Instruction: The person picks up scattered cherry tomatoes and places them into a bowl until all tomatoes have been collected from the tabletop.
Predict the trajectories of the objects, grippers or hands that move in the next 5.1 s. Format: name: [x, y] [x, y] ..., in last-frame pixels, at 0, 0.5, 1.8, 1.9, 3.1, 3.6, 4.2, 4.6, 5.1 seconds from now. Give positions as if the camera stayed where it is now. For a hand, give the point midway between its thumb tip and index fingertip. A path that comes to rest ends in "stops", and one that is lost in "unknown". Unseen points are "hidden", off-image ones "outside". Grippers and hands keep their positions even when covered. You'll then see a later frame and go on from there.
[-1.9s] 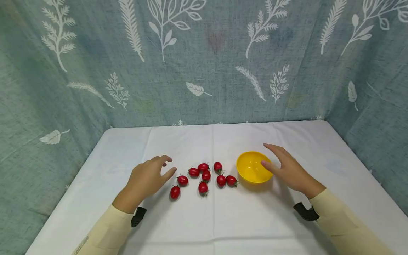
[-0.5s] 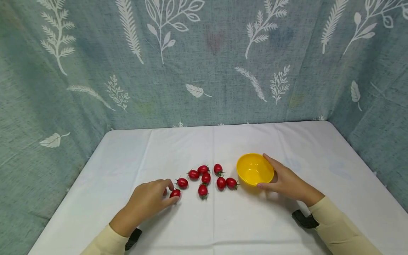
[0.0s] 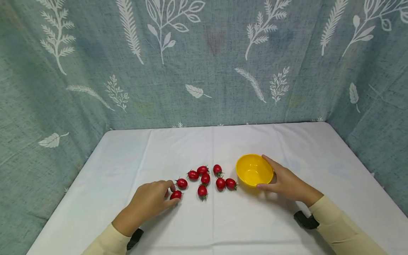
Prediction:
red cherry tomato: [176, 196] [176, 195] [220, 176] [222, 176] [248, 168] [250, 171] [250, 172] stops
left hand: [169, 197] [170, 196] [213, 177] [215, 177] [240, 168] [242, 171] [243, 171] [243, 171] [238, 167]

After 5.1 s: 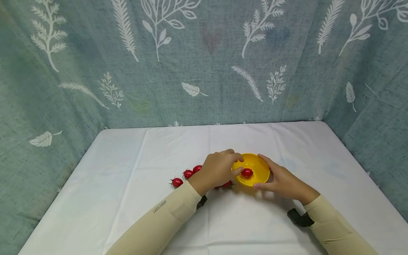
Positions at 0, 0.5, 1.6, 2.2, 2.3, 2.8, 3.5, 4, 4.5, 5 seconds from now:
red cherry tomato: [227, 184] [227, 184] [229, 185] [229, 181] [229, 180] [237, 168] [246, 163] [246, 167] stops
left hand: [235, 166] [221, 169] [223, 186] [222, 183] [223, 182] [231, 170] [240, 163] [240, 167] [240, 168] [232, 160]

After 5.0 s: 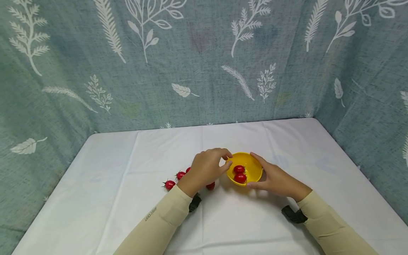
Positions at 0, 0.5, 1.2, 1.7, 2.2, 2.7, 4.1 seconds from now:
red cherry tomato: [207, 169] [207, 169] [207, 170] [208, 171] [212, 171] [213, 172] [230, 163]
left hand: [224, 160] [203, 162] [201, 171] [202, 173] [204, 173] [206, 174] [222, 164]

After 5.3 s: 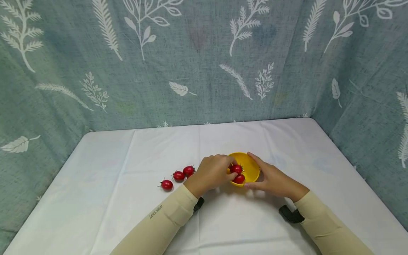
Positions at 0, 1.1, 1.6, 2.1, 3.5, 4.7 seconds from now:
red cherry tomato: [209, 184] [209, 184] [209, 182] [209, 180] [229, 165] [233, 167]
left hand: [229, 171] [208, 169] [203, 180] [204, 182] [224, 164] [227, 166]

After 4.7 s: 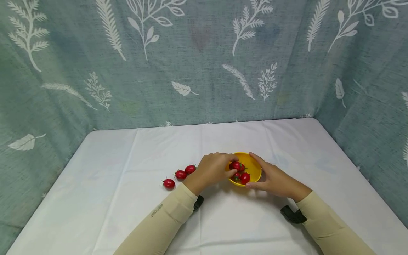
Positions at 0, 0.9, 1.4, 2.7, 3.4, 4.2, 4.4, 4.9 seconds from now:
red cherry tomato: [191, 169] [191, 169] [191, 170] [208, 160] [231, 165] [233, 168] stops
left hand: [229, 166] [199, 164] [186, 167] [202, 162] [225, 166] [228, 169] [227, 169] [220, 165]

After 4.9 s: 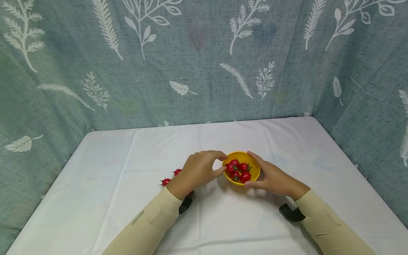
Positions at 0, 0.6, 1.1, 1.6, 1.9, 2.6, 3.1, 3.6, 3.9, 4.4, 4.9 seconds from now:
red cherry tomato: [177, 172] [177, 172] [177, 172] [179, 173] [181, 173] [183, 170] [189, 165] [202, 163] [216, 164] [235, 166] [240, 168]
left hand: [218, 164] [188, 160] [172, 168] [172, 174] [173, 174] [174, 172] [181, 167] [193, 165] [208, 166] [226, 167] [231, 168]

